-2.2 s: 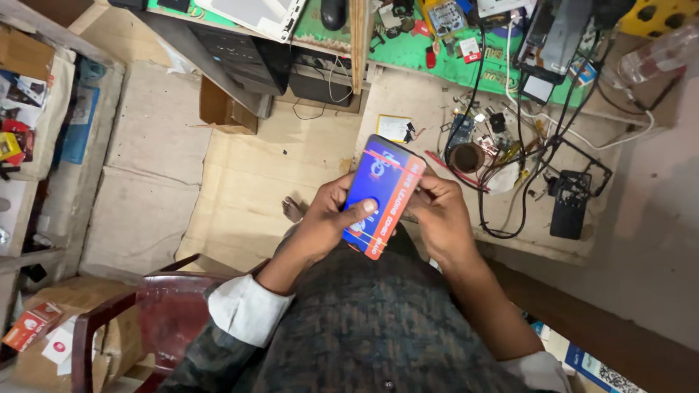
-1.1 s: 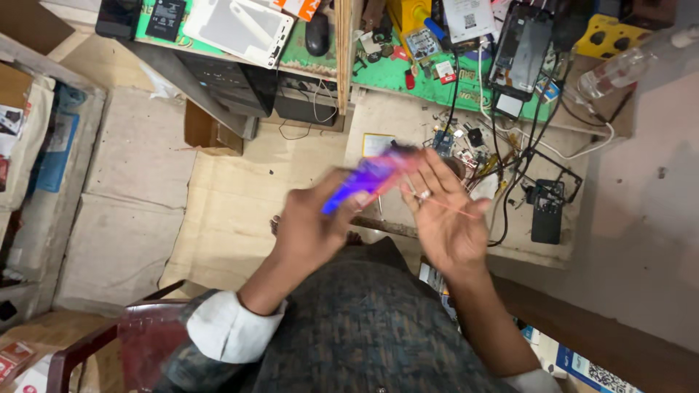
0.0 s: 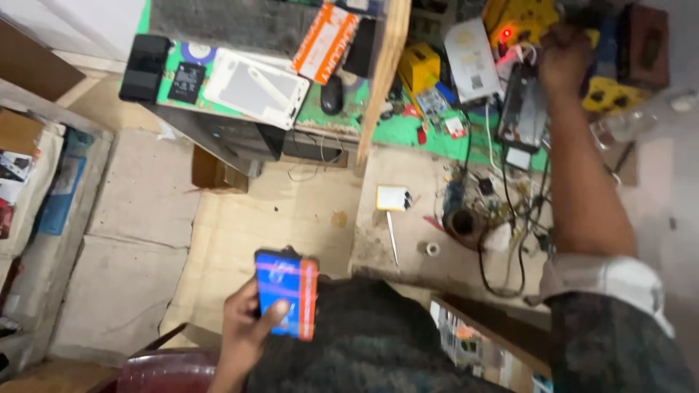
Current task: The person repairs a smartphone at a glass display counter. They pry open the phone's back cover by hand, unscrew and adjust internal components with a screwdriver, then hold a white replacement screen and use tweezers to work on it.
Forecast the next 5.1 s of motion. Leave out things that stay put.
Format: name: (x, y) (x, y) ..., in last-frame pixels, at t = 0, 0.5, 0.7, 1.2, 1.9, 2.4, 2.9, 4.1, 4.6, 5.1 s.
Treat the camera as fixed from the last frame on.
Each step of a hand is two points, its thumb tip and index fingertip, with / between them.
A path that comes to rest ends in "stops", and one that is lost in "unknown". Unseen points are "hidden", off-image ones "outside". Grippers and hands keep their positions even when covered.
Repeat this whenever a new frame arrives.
opened smartphone wrapped in rubber bands: (286, 295) (272, 321) (284, 319) (294, 291) (336, 302) (133, 215) outside outside outside outside
left hand: (286, 306)/(287, 281) (276, 324)/(273, 303) (285, 319)/(282, 299) (297, 300)/(293, 280) (297, 312)/(310, 297) (91, 241)/(112, 215) outside outside outside outside
right hand: (545, 26)/(538, 17) outside outside outside/(572, 6) (365, 260)/(347, 258) (174, 211)/(166, 205) outside outside unknown

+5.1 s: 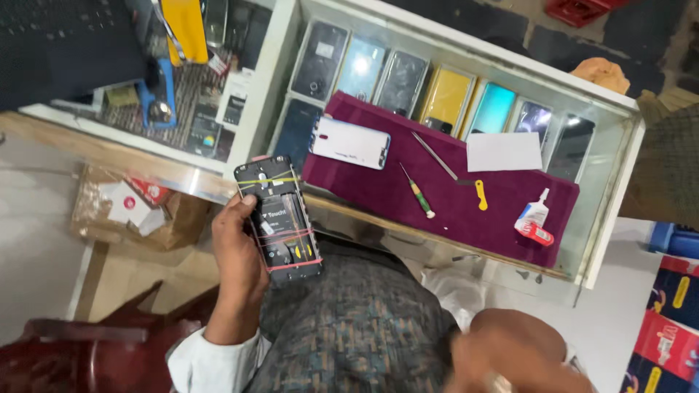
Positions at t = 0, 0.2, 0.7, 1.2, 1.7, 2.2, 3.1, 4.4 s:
opened smartphone wrapped in rubber bands: (277, 222) (286, 225) (248, 167) (316, 189) (336, 186) (265, 164) (301, 172) (344, 185)
green-handled screwdriver: (418, 193) (418, 193) (416, 195) (414, 196) (436, 183) (375, 190) (394, 197) (399, 160)
white phone screen panel: (351, 143) (351, 143) (340, 141) (360, 132) stops
left hand: (248, 199)/(263, 184) (255, 204)/(267, 184) (228, 149)/(240, 128) (297, 172)/(311, 172) (316, 175)/(330, 174) (236, 159)/(254, 151) (272, 164)/(289, 158) (330, 191)/(343, 194)

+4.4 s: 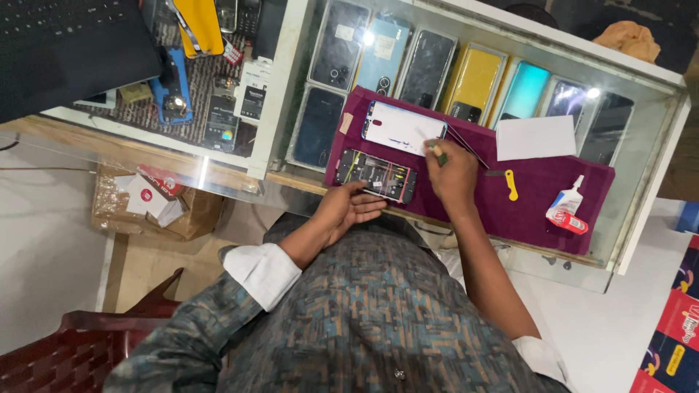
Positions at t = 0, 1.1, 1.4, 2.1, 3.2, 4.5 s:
green-handled screwdriver: (434, 148) (417, 140) (419, 145) (419, 139) (402, 155) (409, 173)
left hand: (360, 181)/(372, 183) (350, 167)/(365, 174) (347, 168)/(362, 174) (356, 172)/(368, 179) (369, 152)/(375, 159) (363, 156)/(372, 159)
right hand: (426, 147)/(429, 141) (413, 141)/(416, 136) (418, 144)/(421, 136) (418, 133)/(425, 131) (402, 156)/(395, 148) (406, 174)/(404, 162)

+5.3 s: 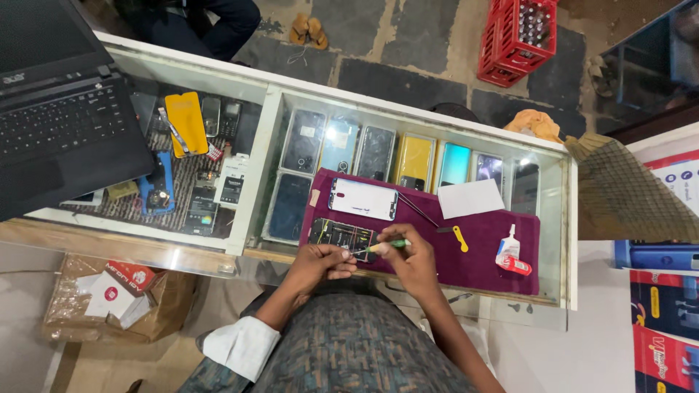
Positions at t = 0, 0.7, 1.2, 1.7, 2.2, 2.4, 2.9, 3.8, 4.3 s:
green-handled screwdriver: (384, 246) (375, 240) (338, 214) (327, 211) (324, 211) (325, 221) hidden hidden hidden
left hand: (343, 252)/(349, 256) (317, 243)/(314, 232) (326, 255)/(319, 214) (325, 256)/(317, 216) (324, 253)/(312, 211) (322, 259)/(298, 204) stops
right hand: (382, 244)/(385, 232) (372, 239)/(378, 228) (329, 217)/(333, 204) (319, 219)/(323, 204) (320, 221)/(322, 207) (320, 216)/(327, 205) (322, 213)/(332, 203) (319, 217)/(333, 204) (323, 212)/(337, 204)

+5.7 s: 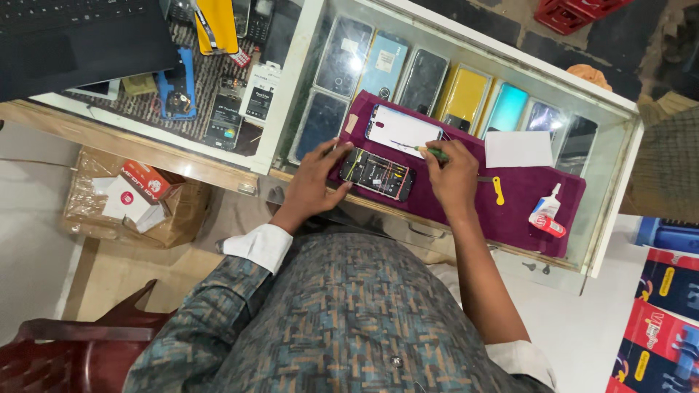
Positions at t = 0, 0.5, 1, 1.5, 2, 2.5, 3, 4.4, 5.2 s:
green-handled screwdriver: (426, 151) (426, 155) (413, 161) (408, 159) (401, 158) (396, 155) (371, 149) stops
left hand: (349, 184)/(348, 143) (348, 143)/(356, 140) (365, 144)/(377, 150) (362, 142)/(375, 147) (359, 143)/(375, 146) (339, 163)/(336, 141) (354, 191)/(358, 151) (367, 153)/(359, 143) (366, 152)/(360, 143)
right hand: (423, 151)/(431, 144) (423, 154)/(427, 148) (409, 159)/(413, 153) (405, 160)/(412, 151) (402, 161)/(409, 151) (386, 156)/(396, 149) (365, 154)/(375, 148) stops

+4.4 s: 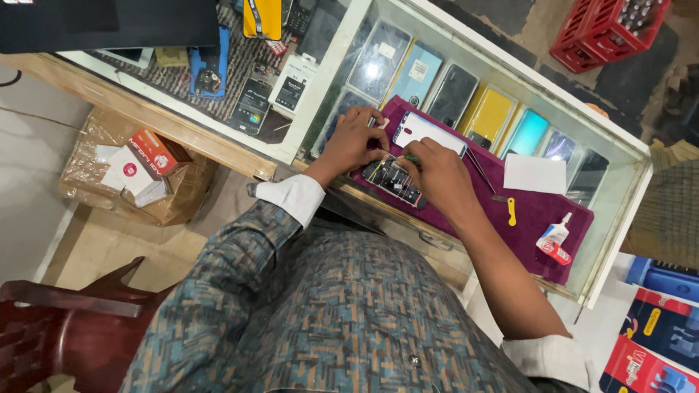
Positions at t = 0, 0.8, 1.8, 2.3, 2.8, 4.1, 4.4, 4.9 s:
green-handled screwdriver: (406, 158) (401, 158) hidden hidden hidden (496, 225) (493, 221) (490, 211)
left hand: (389, 159)/(384, 149) (389, 159)/(384, 148) (388, 158)/(385, 144) (386, 160)/(383, 145) (383, 158)/(383, 142) (421, 158)/(422, 155) (420, 158)/(418, 154) (425, 125)/(422, 129)
right hand: (398, 162)/(408, 155) (392, 163)/(405, 157) (388, 156)/(392, 144) (384, 158)/(394, 147) (387, 161)/(387, 146) (493, 225)/(504, 221) (491, 220)/(501, 214) (488, 208)/(499, 203)

